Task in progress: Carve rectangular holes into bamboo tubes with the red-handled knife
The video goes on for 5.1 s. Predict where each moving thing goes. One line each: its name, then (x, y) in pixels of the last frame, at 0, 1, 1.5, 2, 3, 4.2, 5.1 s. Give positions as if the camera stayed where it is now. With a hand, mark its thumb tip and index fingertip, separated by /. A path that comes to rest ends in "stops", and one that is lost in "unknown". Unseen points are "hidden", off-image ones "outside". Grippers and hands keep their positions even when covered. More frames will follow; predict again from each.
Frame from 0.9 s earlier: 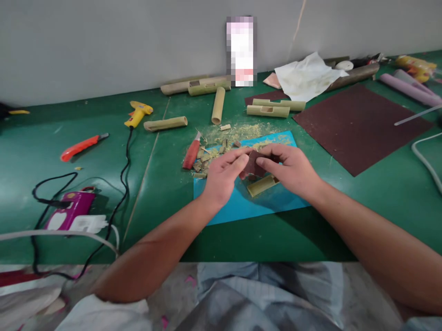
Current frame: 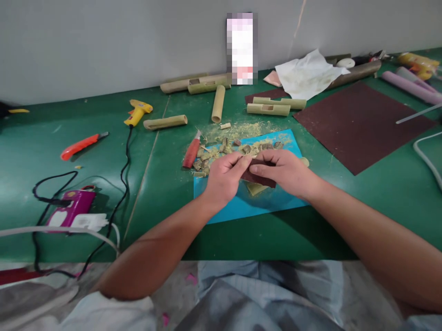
bamboo tube with rectangular hole: (258, 188) (258, 188) (258, 188) (279, 176) (266, 149) (268, 146) (260, 163)
small square of brown sandpaper: (261, 175) (305, 127) (336, 124) stops
narrow strip of brown sandpaper: hidden (241, 164) (228, 154) (224, 155) (213, 152) (215, 152) (232, 157)
left hand: (252, 156)/(240, 173) (246, 145)/(241, 166) (245, 144)/(232, 153) (244, 146)/(233, 153) (224, 144)/(223, 146) (228, 147)/(225, 149) (243, 155)/(244, 153)
right hand: (248, 168)/(262, 176) (304, 114)/(304, 123) (274, 157)/(277, 149) (298, 172)/(288, 164) (285, 140)/(281, 140) (287, 144)/(284, 142) (264, 180)/(277, 180)

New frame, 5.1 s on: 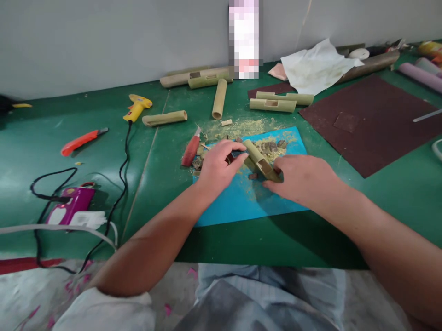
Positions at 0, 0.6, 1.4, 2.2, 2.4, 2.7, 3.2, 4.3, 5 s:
bamboo tube with rectangular hole: (262, 163) (260, 167) (260, 170) (259, 171) (258, 171) (258, 173) (261, 175) (258, 171) (275, 177)
narrow strip of brown sandpaper: (233, 155) (233, 157) (235, 158) (232, 156) (231, 158) hidden hidden (277, 69) (230, 187)
left hand: (244, 154)/(246, 152) (243, 153)/(244, 152) (243, 155)/(245, 159) (240, 154)/(243, 152) (242, 154)/(243, 161) (247, 158)/(246, 165) (252, 166)/(254, 168) (296, 48)/(282, 96) (244, 179)/(248, 178)
right hand: (267, 181)/(280, 181) (268, 179)/(270, 174) (267, 180)/(270, 179) (263, 182)/(268, 179) (263, 184)/(267, 179) (264, 184)/(267, 180) (264, 185)/(267, 180) (266, 183)/(268, 180) (284, 181)/(276, 172)

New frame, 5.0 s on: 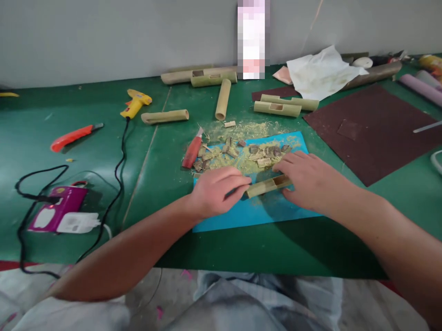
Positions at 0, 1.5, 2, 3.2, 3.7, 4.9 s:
bamboo tube with rectangular hole: (278, 182) (264, 183) stops
narrow strip of brown sandpaper: (233, 192) (243, 188) (243, 190) (242, 188) (243, 184) (243, 189)
left hand: (248, 184)/(252, 183) (240, 186)/(246, 186) stops
right hand: (287, 186)/(278, 177) (259, 185)/(259, 185) (259, 186)/(258, 186) (257, 185)/(259, 185) stops

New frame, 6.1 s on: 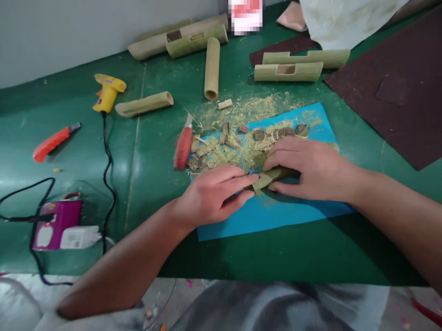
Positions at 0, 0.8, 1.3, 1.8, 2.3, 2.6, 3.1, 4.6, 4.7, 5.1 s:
bamboo tube with rectangular hole: (278, 174) (267, 175) (274, 175) (278, 188) (277, 194) (278, 195) (278, 197) stops
narrow strip of brown sandpaper: (249, 187) (244, 172) (245, 173) (254, 197) (257, 204) (259, 203) (261, 211) (255, 200) (256, 202) (261, 210)
left hand: (251, 191)/(259, 180) (237, 184)/(252, 171) (240, 177)/(250, 172) (248, 191)/(258, 191) (256, 202)/(260, 202) (259, 202)/(259, 203) (261, 204)/(262, 205) (248, 195)/(258, 200) (250, 202)/(261, 209) (250, 204)/(261, 209)
right hand: (269, 179)/(269, 176) (271, 178)/(269, 175) (270, 180)/(266, 174) (277, 192)/(273, 192) (277, 196)/(275, 198) (278, 195)/(277, 197) (278, 198)/(278, 200) stops

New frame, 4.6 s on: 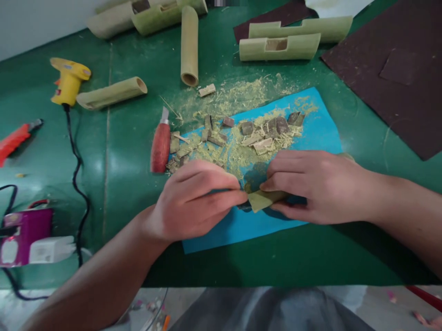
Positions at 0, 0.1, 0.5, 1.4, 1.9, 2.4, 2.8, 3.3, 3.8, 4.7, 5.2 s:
bamboo tube with rectangular hole: (269, 198) (270, 197) (271, 197) (285, 215) stops
narrow strip of brown sandpaper: (244, 202) (245, 204) (252, 212) (245, 188) (253, 196) (250, 187) (258, 187) (256, 183) (260, 180) (260, 183) (262, 191)
left hand: (236, 197)/(247, 202) (239, 205)/(251, 212) (239, 207)/(251, 211) (242, 186)/(242, 173) (250, 191)/(242, 189) (258, 195)/(254, 185) (254, 190)/(252, 188) (248, 181)/(248, 198) (256, 182)/(254, 193) (256, 184)/(252, 199) (260, 192)/(256, 206)
right hand: (270, 196)/(270, 199) (271, 196)/(270, 200) (270, 199)/(272, 200) (265, 197)/(254, 178) (261, 201)/(250, 187) (262, 185)/(260, 183) (260, 186)/(262, 190) (262, 180)/(267, 190) (263, 178)/(276, 186) (265, 181)/(276, 189) (263, 188)/(274, 197)

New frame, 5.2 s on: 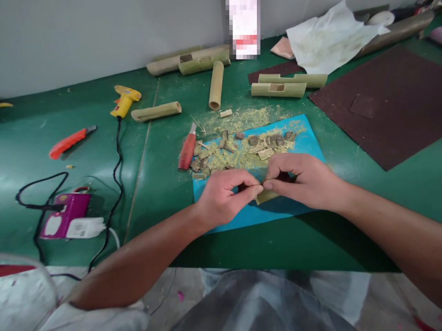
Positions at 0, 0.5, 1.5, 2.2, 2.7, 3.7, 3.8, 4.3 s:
narrow strip of brown sandpaper: (262, 185) (261, 179) (257, 171) (263, 169) (257, 169) (260, 170) stops
left hand: (261, 185)/(257, 198) (255, 178)/(254, 187) (253, 171)/(250, 174) (258, 177)/(264, 174) (265, 177)/(260, 168) (259, 170)/(257, 175) stops
right hand: (263, 182)/(271, 190) (266, 177)/(270, 185) (263, 173)/(257, 179) (264, 170)/(268, 182) (264, 174)/(258, 187) (265, 173)/(255, 184) (265, 173)/(256, 185) (261, 177)/(256, 183)

